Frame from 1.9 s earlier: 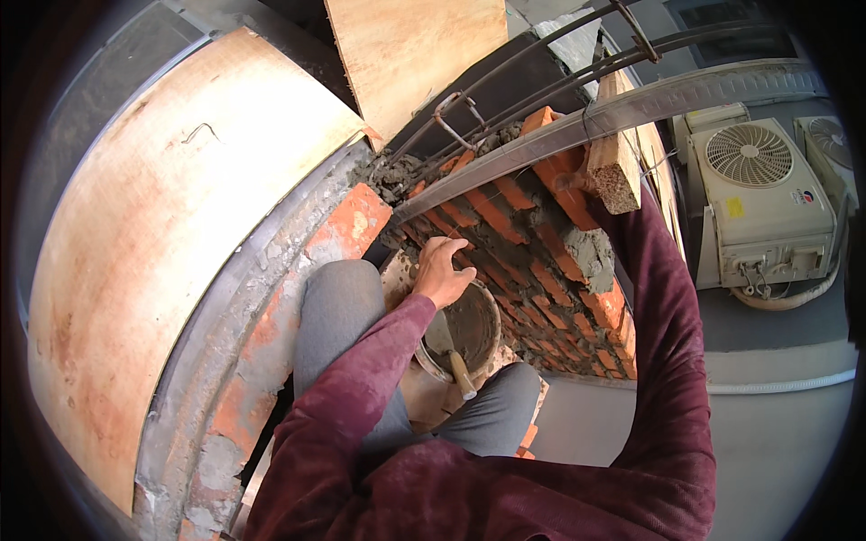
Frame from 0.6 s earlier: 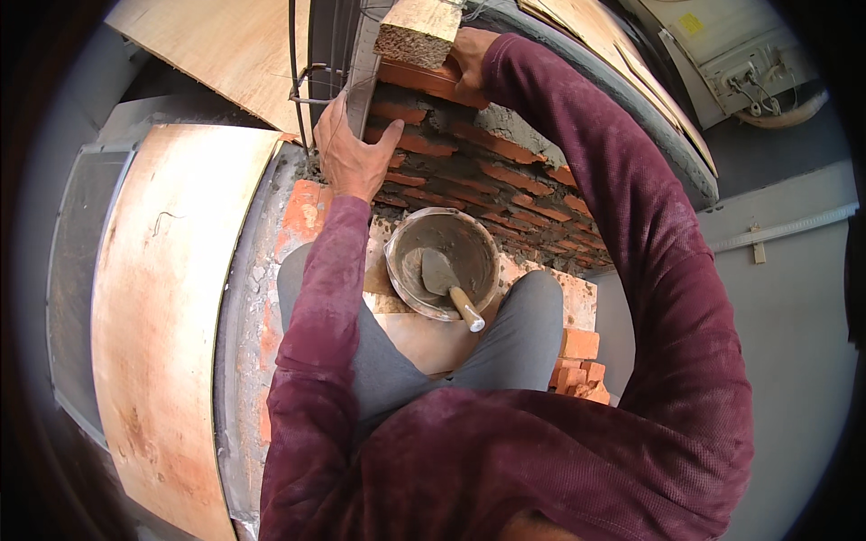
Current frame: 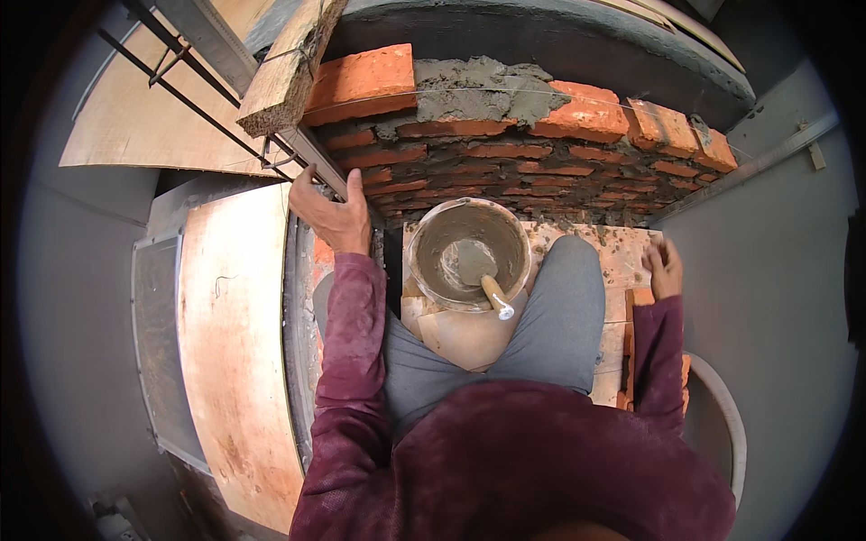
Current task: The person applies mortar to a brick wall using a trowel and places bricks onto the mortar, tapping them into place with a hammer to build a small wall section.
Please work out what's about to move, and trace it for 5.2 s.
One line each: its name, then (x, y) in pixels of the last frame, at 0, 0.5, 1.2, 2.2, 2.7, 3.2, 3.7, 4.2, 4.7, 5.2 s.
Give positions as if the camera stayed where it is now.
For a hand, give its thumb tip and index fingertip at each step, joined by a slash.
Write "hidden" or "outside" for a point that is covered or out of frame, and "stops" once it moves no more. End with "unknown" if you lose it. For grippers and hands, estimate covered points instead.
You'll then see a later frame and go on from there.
red clay brick: (360, 84) (359, 77) (361, 81) (369, 86) (369, 82) (371, 86) (361, 93) (362, 86) (383, 82) (363, 74)
dark-handled brick hammer: hidden (584, 357) (605, 127) (386, 47) (392, 42) (370, 45) (477, 46) (372, 26) hidden outside
left hand: (359, 169)/(314, 161) (355, 119)/(352, 73) (355, 119)/(342, 69) (346, 100)/(344, 84) (350, 100)/(343, 80) (361, 107)/(348, 87) (365, 103)/(342, 88) (360, 108)/(332, 86) (358, 96)/(348, 87) (398, 89)/(397, 70)
right hand: (639, 259)/(640, 254) (567, 369)/(578, 369) (622, 169)/(617, 125) (418, 53)/(397, 36) (401, 51)/(394, 32) (392, 54)/(380, 35) outside outside unknown

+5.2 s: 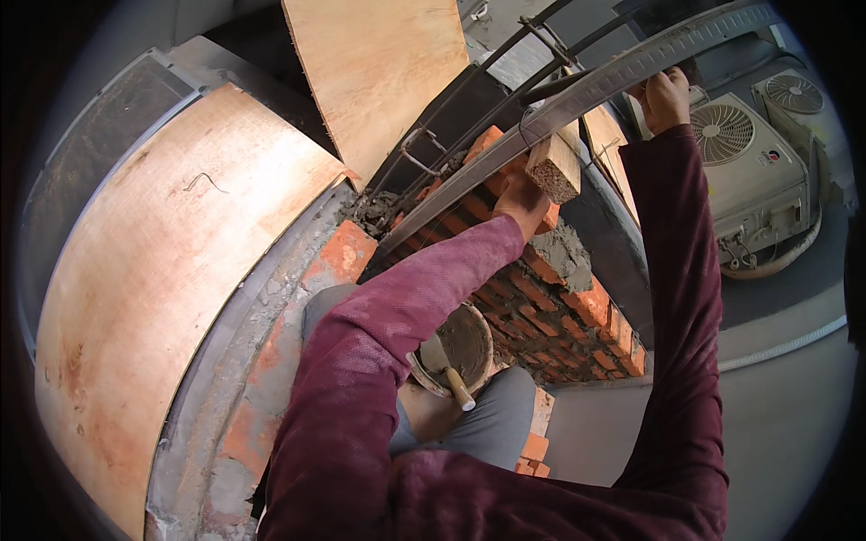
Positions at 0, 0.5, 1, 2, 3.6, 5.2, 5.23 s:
dark-handled brick hammer: (636, 81) (611, 58) hidden hidden (636, 417) hidden hidden
wooden-handled trowel: (442, 365) (442, 365) (442, 365) (442, 365) (442, 365) (448, 351) (453, 348)
left hand: (520, 203)/(527, 189) (525, 206)/(530, 195) (523, 206)/(528, 188) (522, 207)/(526, 199) (447, 277)/(440, 255) (404, 315)/(401, 309) (408, 315)/(407, 310)
right hand: (637, 53)/(628, 51) (598, 66)/(592, 64) (604, 69)/(596, 68) (585, 54)/(578, 55) (656, 404)/(651, 403) (458, 381)/(462, 369) (466, 382)/(470, 369)

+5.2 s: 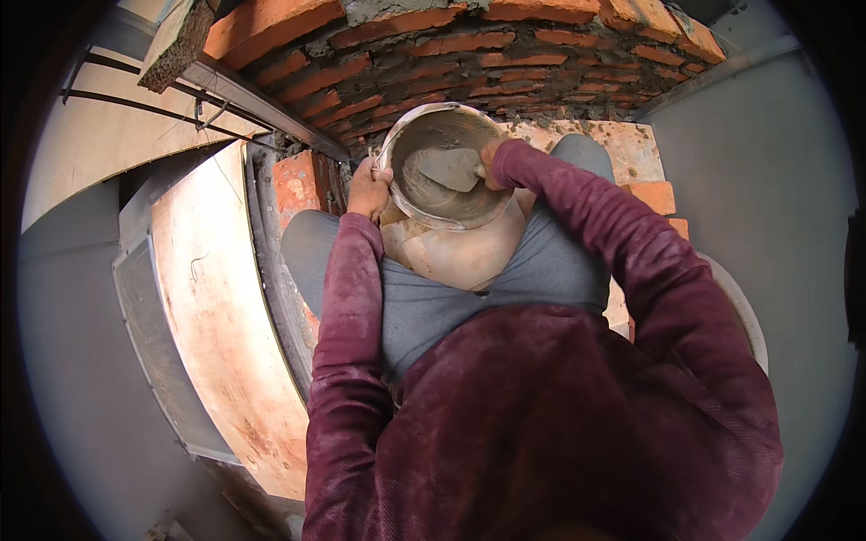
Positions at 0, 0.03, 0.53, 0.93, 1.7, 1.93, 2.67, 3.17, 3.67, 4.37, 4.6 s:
wooden-handled trowel: (452, 168) (455, 162) (463, 187) (468, 197) (374, 89) (364, 83) (647, 271) (624, 496) outside hidden hidden
nearly empty mortar bucket: (447, 165) (448, 168) (447, 169) (440, 180) (424, 197) (432, 202) (543, 296) (598, 151) (681, 149) hidden hidden
left hand: (389, 172)/(385, 169) (390, 169)/(388, 165) (392, 166)/(394, 165) (381, 188)/(387, 192) (373, 228)/(388, 226) (381, 235)/(395, 234) (474, 318)/(482, 315) (616, 142)/(572, 147) (733, 130)/(699, 95) unknown
right hand: (491, 187)/(493, 168) (502, 181)/(502, 162) (494, 214)/(491, 202) (524, 209)/(519, 208) (433, 125)/(441, 112) (405, 122)/(416, 113) (644, 317)/(649, 315) (569, 518)/(578, 505) outside unknown

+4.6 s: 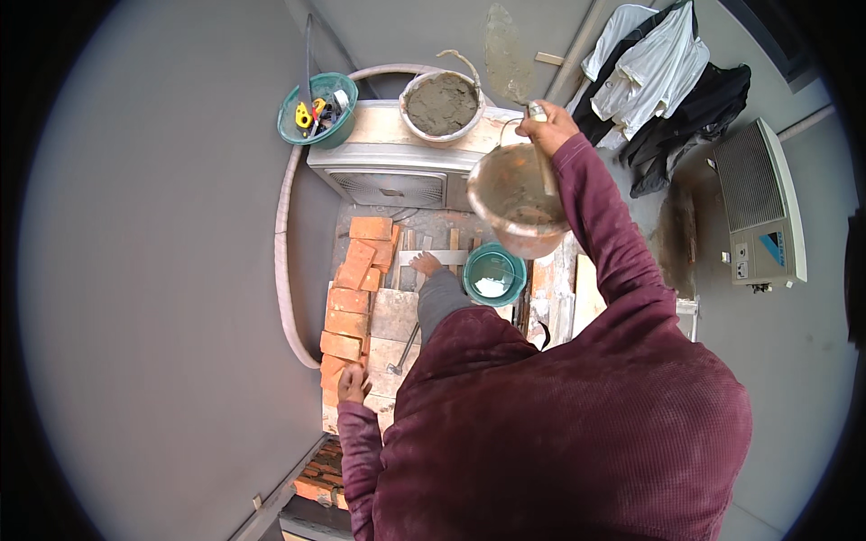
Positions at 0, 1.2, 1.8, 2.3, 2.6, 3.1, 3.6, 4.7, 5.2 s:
wooden-handled trowel: (511, 68) (543, 53) (430, 41) (414, 40) (398, 55) (377, 99) (362, 103) (343, 220) (375, 414)
nearly empty mortar bucket: (520, 195) (527, 119) (480, 114) (480, 114) (480, 114) (480, 114) (487, 95) (431, 173) hidden
white bucket full of mortar: (441, 104) (441, 104) (437, 109) (429, 110) (417, 107) (412, 125) (410, 109) (379, 213) (392, 402)
left hand: (355, 366)/(359, 363) (328, 380)/(329, 385) (387, 388)/(389, 393) (387, 385)/(388, 388) (392, 381)/(391, 384) (490, 144)/(492, 150) (507, 135)/(502, 138) (465, 366)/(470, 375) (487, 361)/(490, 385)
right hand: (521, 128)/(522, 120) (540, 85)/(549, 82) (444, 69)/(445, 70) (433, 62)/(434, 64) (420, 69)/(423, 70) (409, 96)/(408, 91) (402, 107)/(403, 100) (374, 202)/(375, 199) (390, 400)/(384, 395)

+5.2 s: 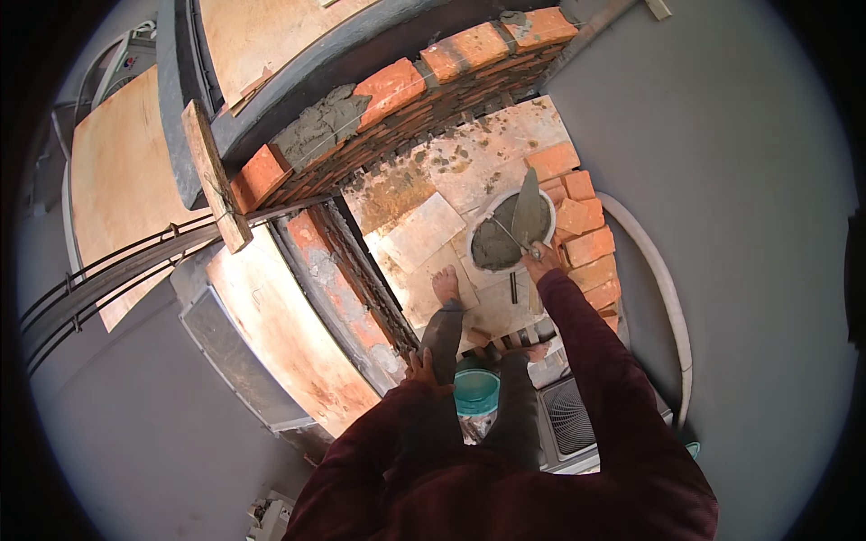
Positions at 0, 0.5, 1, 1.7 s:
wooden-handled trowel: (528, 216) (483, 131) (493, 208) (471, 224)
white bucket full of mortar: (510, 230) (466, 190) stops
left hand: (452, 389)/(424, 346) (464, 381)/(442, 349) (469, 362)/(442, 339) (432, 353)/(421, 339)
right hand: (524, 258)/(530, 249) (489, 168)/(496, 161) (521, 234)/(522, 223) (484, 248)/(489, 235)

